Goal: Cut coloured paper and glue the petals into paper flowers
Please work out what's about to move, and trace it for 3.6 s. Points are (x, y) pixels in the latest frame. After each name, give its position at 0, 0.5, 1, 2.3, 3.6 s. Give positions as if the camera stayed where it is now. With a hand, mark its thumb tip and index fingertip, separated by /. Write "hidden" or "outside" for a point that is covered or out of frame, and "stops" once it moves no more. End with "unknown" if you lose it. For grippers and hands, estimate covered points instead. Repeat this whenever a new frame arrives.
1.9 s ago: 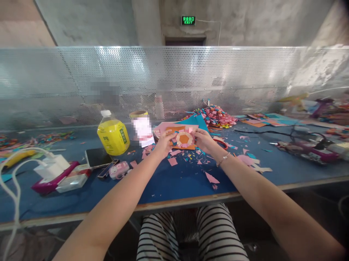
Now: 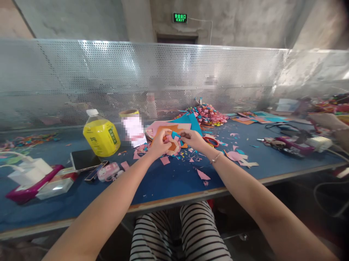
pink and orange paper flower: (173, 144) (173, 144) (173, 142) (173, 135) (170, 151)
yellow-handled scissors: (209, 140) (209, 140) (209, 140) (209, 140) (202, 142)
left hand: (169, 144)/(172, 133) (169, 144)/(172, 133) (171, 143)/(172, 133) (168, 137)/(169, 137) (169, 144)/(165, 143)
right hand: (181, 139)/(178, 137) (182, 140)/(179, 135) (178, 141)/(179, 133) (179, 138)/(177, 131) (203, 146)/(205, 145)

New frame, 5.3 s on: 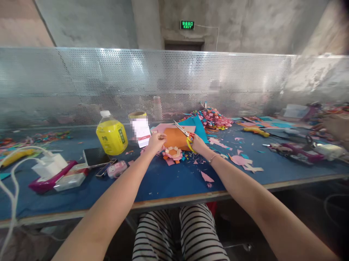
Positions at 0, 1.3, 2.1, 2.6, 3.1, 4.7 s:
yellow-handled scissors: hidden (186, 139) (192, 135) (199, 134) (205, 132) (206, 128)
orange paper sheet: (176, 138) (176, 138) (176, 138) (182, 136) (188, 133) (177, 122)
left hand: (166, 140)/(167, 138) (167, 142)/(165, 141) (162, 142)/(162, 137) (163, 141)/(160, 136) (166, 137)/(162, 135) (166, 137)/(164, 130)

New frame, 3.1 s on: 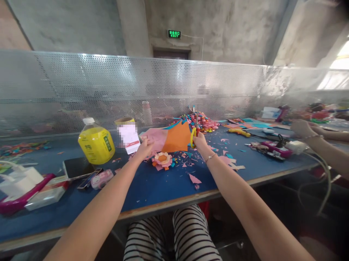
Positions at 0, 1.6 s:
orange paper sheet: (177, 138) (165, 127)
right hand: (190, 137)/(191, 135) (183, 136)/(184, 129)

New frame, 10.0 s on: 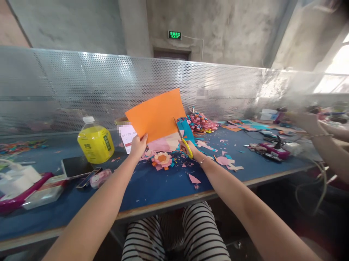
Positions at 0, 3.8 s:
yellow-handled scissors: (184, 141) (198, 143)
left hand: (147, 134)/(148, 135) (134, 131)/(135, 132)
right hand: (177, 139)/(181, 148) (190, 144)/(197, 146)

